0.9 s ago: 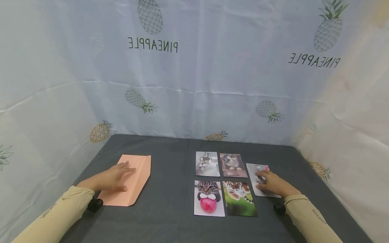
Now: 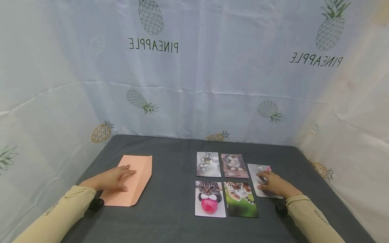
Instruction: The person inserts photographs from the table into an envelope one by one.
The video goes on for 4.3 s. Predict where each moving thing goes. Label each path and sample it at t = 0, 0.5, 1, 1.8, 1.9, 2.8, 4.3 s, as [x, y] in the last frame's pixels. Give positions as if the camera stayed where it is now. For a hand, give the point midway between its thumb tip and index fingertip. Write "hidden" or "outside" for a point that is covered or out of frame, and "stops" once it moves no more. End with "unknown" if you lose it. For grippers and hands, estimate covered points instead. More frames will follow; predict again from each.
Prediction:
peach envelope: [129, 180] [138, 180] [149, 182] [165, 182] [167, 182] [176, 182] [175, 182]
left hand: [129, 184] [138, 184] [148, 186] [165, 186] [167, 186] [176, 185] [172, 186]

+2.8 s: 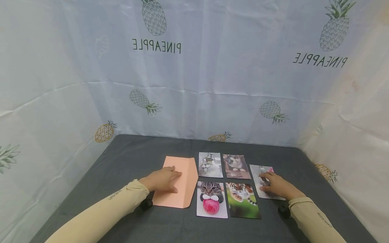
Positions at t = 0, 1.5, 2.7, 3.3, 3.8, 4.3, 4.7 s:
gray-white photo with pink flower: [264, 182] [264, 182] [266, 182] [271, 179] [273, 169] [249, 162] [227, 166]
right hand: [261, 186] [263, 182] [273, 173] [282, 167] [285, 156] [263, 148] [241, 152]

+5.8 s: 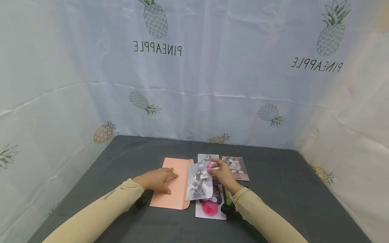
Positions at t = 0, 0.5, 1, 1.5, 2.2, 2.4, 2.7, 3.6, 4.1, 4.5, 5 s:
right hand: [209, 167] [206, 167] [204, 166] [204, 166] [205, 164] [204, 164] [204, 164] [203, 167] [204, 176] [203, 176] [201, 175]

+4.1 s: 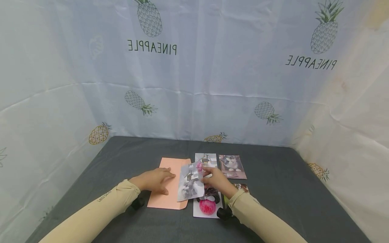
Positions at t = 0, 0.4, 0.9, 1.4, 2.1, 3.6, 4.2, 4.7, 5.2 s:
gray-white photo with pink flower: [191, 181] [191, 181] [190, 181] [188, 182] [185, 182] [181, 183] stops
right hand: [201, 175] [200, 176] [198, 174] [195, 177] [190, 179] [183, 182] [180, 183] stops

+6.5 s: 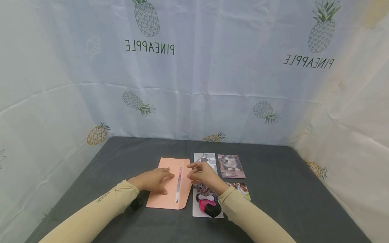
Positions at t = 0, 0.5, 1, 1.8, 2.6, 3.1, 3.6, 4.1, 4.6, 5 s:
tiger cub photo: [241, 192] [241, 192] [241, 192] [241, 192] [237, 199] [238, 197] [237, 191] [227, 182] [212, 179] [203, 179]
right hand: [187, 174] [219, 168] [246, 178] [246, 191] [246, 192] [247, 187] [246, 179] [236, 169] [223, 167] [213, 167]

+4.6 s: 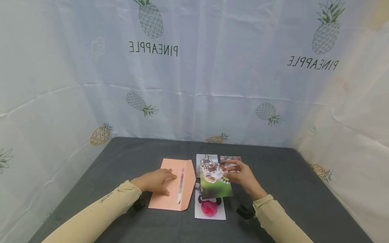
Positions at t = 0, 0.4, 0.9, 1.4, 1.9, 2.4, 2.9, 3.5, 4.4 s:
tiger cub photo: [215, 180] [206, 181] [200, 179] [197, 178] [196, 177] [196, 179] [193, 182] [192, 183] [190, 185]
right hand: [226, 169] [216, 169] [209, 167] [204, 166] [203, 165] [202, 168] [200, 170] [199, 173] [198, 179]

